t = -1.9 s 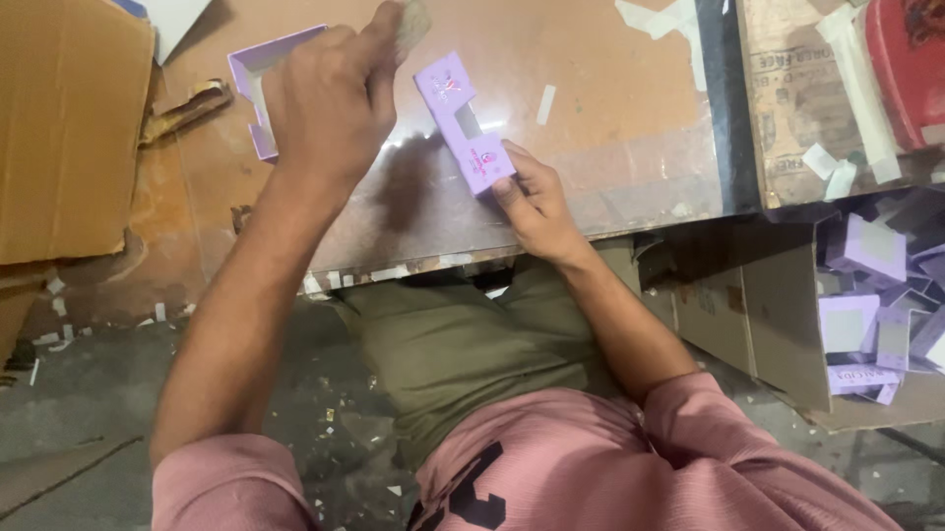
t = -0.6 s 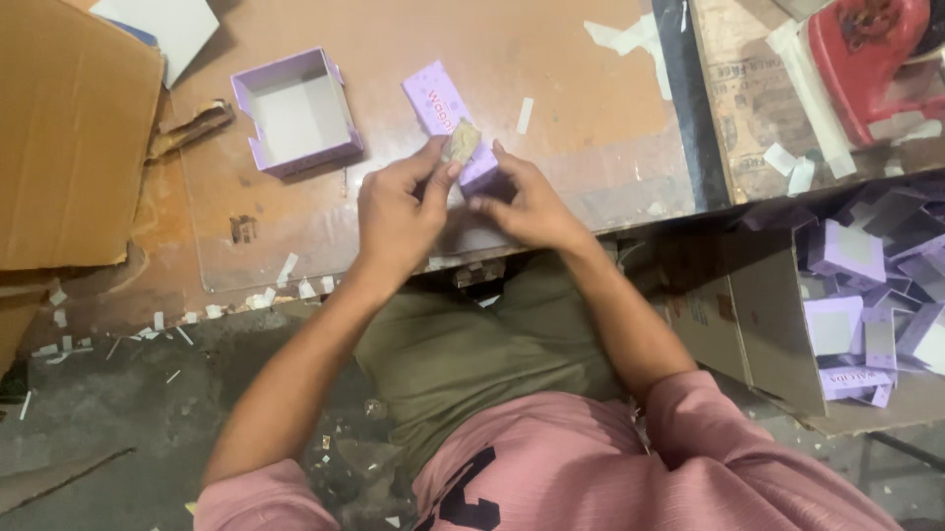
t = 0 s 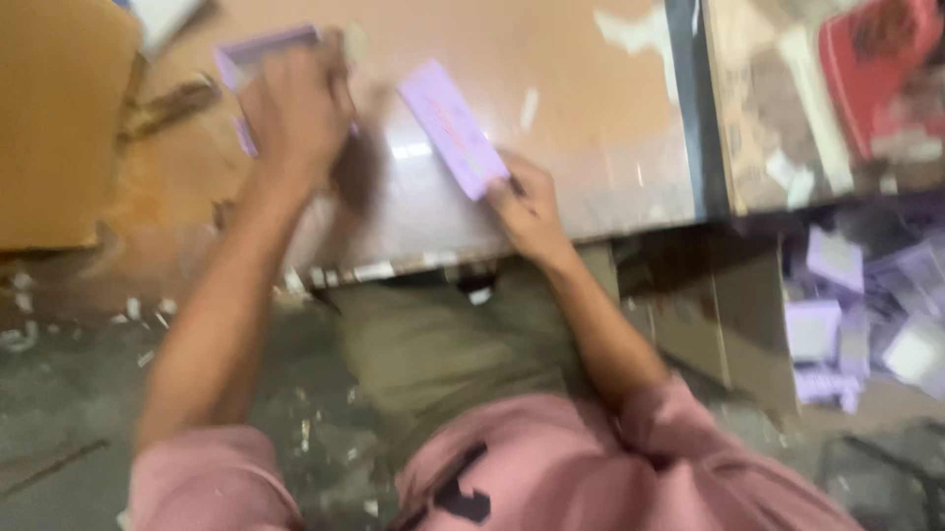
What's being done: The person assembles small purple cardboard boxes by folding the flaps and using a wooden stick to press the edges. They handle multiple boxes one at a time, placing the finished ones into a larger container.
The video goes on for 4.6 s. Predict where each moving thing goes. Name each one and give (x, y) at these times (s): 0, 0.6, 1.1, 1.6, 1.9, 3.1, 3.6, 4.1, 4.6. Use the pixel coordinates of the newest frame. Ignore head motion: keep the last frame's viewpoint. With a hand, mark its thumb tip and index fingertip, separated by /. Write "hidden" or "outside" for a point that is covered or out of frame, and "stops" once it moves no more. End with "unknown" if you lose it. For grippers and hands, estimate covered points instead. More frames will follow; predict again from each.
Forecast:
small purple cardboard box: (452, 130) (449, 119) (461, 196) (467, 133) (476, 136) (529, 138) (521, 135) (518, 122) (517, 139)
flat wooden stick: (349, 47) (504, 172) (426, 127) (496, 165) (502, 184) (463, 66) (473, 90) (483, 113) (492, 135)
left hand: (351, 70)/(354, 48) (470, 199)/(490, 160) (422, 138)/(411, 137) (472, 180)/(483, 140) (466, 193)/(485, 156) (509, 75)/(527, 67) (459, 153)/(474, 140) (535, 209)/(552, 189) (523, 148)/(547, 138)
right hand: (490, 181)/(478, 155) (499, 183)/(480, 184) (479, 203)/(453, 191) (477, 212)/(467, 191) (487, 216)/(485, 209) (513, 200)/(605, 96) (514, 198)/(598, 103) (526, 172)/(605, 95) (524, 214)/(589, 90)

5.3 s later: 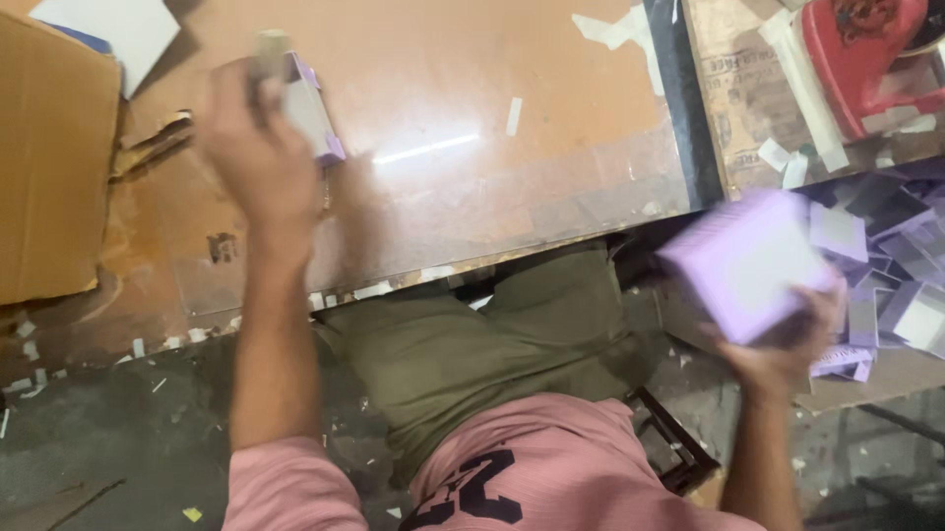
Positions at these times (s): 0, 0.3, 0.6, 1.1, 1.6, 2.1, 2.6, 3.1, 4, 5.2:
small purple cardboard box: (750, 265) (932, 271) hidden hidden hidden hidden hidden hidden hidden hidden
small purple cardboard box: (310, 111) (310, 111) (310, 111) (309, 154) (380, 185) (377, 184) (362, 165) (376, 187) (375, 171) (396, 173)
flat wooden stick: (269, 56) (142, 110) (192, 207) (200, 201) (348, 139) (286, 102) (414, 187) (310, 96) (310, 124) (367, 116)
left hand: (263, 83)/(265, 67) (166, 145)/(156, 123) (208, 217)/(200, 200) (211, 234)/(172, 184) (344, 179)/(347, 133) (291, 115)/(282, 94) (394, 223)/(398, 170) (299, 120)/(290, 81) (308, 153)/(294, 106) (353, 142)/(354, 97)
right hand: (700, 324)/(786, 286) (880, 279)/outside (471, 207)/(469, 168) (383, 177)/(380, 177) (436, 209)/(436, 216) (438, 217)/(440, 219) (426, 227)/(417, 210) (423, 228)/(407, 200) (426, 217)/(407, 198) (422, 201)/(408, 177)

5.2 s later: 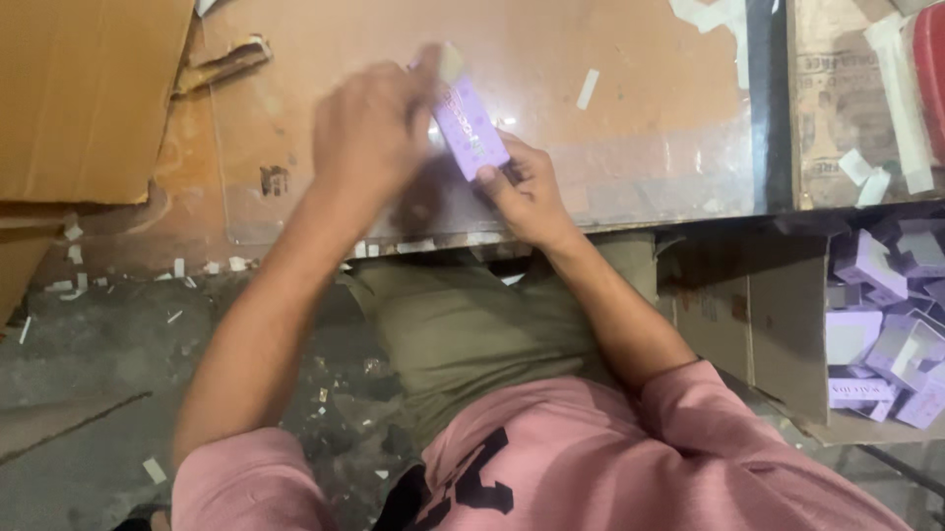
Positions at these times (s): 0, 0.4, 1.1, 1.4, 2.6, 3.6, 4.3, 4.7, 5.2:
small purple cardboard box: (467, 127) (438, 112) (421, 102) (427, 106) (441, 99) (429, 119) (435, 100) (414, 119) (395, 90)
flat wooden stick: (447, 65) (426, 160) (467, 133) (466, 140) (459, 101) (412, 66) (422, 64) (391, 130) (428, 122)
left hand: (428, 90)/(438, 43) (417, 194)/(417, 147) (433, 160)/(457, 105) (436, 167)/(460, 112) (438, 117)/(454, 92) (393, 93)/(403, 59) (405, 77)/(413, 65) (391, 147)/(372, 109) (421, 136)/(416, 96)
right hand: (480, 165)/(468, 139) (481, 164)/(465, 151) (463, 187)/(457, 156) (470, 174)/(459, 157) (489, 146)/(461, 131) (449, 154)/(438, 149) (463, 143)/(446, 133) (458, 152)/(438, 146) (447, 168)/(432, 136)

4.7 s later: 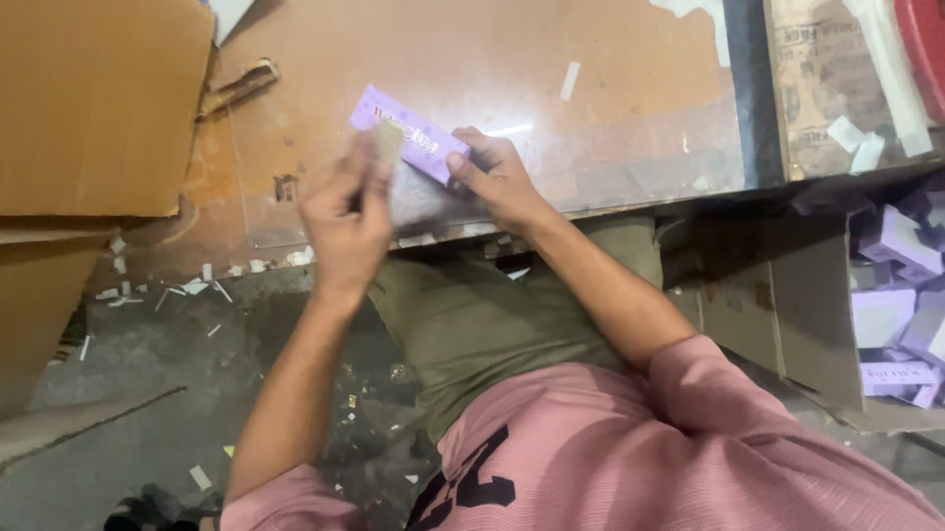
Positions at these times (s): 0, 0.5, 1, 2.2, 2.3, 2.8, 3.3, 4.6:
small purple cardboard box: (412, 137) (394, 112) (413, 120) (438, 100) (437, 100) (428, 90) (434, 91) (602, 213)
flat wooden stick: (385, 146) (419, 138) (415, 105) (370, 44) (369, 66) (370, 54) (436, 25) (392, 156)
left hand: (385, 162)/(368, 129) (412, 150)/(408, 115) (389, 120)/(404, 80) (405, 49)/(426, 38) (400, 81)/(420, 73) (371, 86)/(370, 68) (432, 68)/(434, 53) (371, 171)/(374, 152)
right hand: (453, 165)/(437, 161) (444, 181)/(430, 151) (445, 174)/(436, 167) (467, 157)/(476, 26) (466, 162)/(478, 37) (461, 160)/(483, 26) (464, 160)/(489, 25) (658, 255)/(635, 180)

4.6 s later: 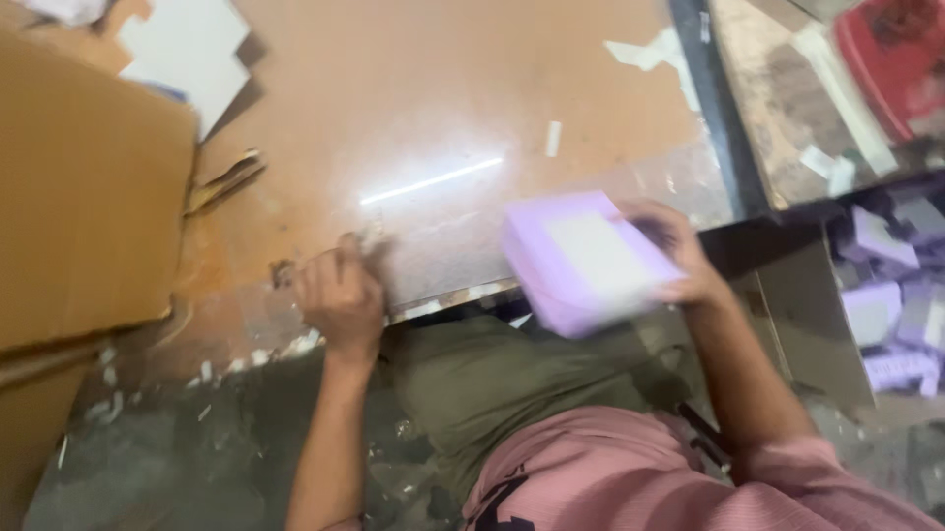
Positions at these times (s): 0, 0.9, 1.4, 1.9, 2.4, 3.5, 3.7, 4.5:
flat wooden stick: (369, 239) (353, 215) (320, 219) (309, 242) (317, 110) (306, 93) (310, 94) (316, 97)
left hand: (351, 258)/(351, 239) (348, 245)/(343, 233) (325, 236)/(320, 234) (339, 205)/(327, 180) (326, 20)/outside (320, 4)/outside (315, 3)/outside (311, 3)/outside
right hand: (650, 299)/(613, 224) (745, 283)/(750, 269) (588, 259)/(597, 249) (384, 147)/(380, 109) (365, 83)/(361, 53) outside outside outside

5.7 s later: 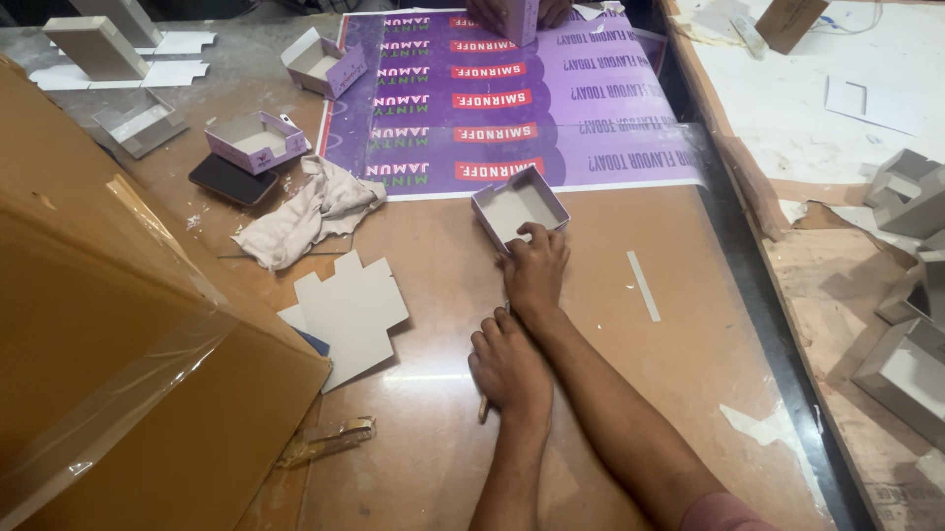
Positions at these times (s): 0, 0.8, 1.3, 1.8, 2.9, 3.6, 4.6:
small purple cardboard box: (520, 211) (523, 214) (504, 233) (600, 385) outside outside (588, 529)
flat wooden stick: (484, 404) (481, 404) (480, 402) (491, 350) (684, 517) (667, 489) outside
left hand: (514, 332)/(498, 311) (512, 334)/(496, 311) (504, 332)/(496, 314) (502, 328)/(500, 316) outside/(672, 507) outside/(649, 484) outside
right hand: (500, 259)/(508, 249) (495, 247)/(506, 246) (514, 242)/(511, 246) (628, 377)/(636, 387) outside outside outside

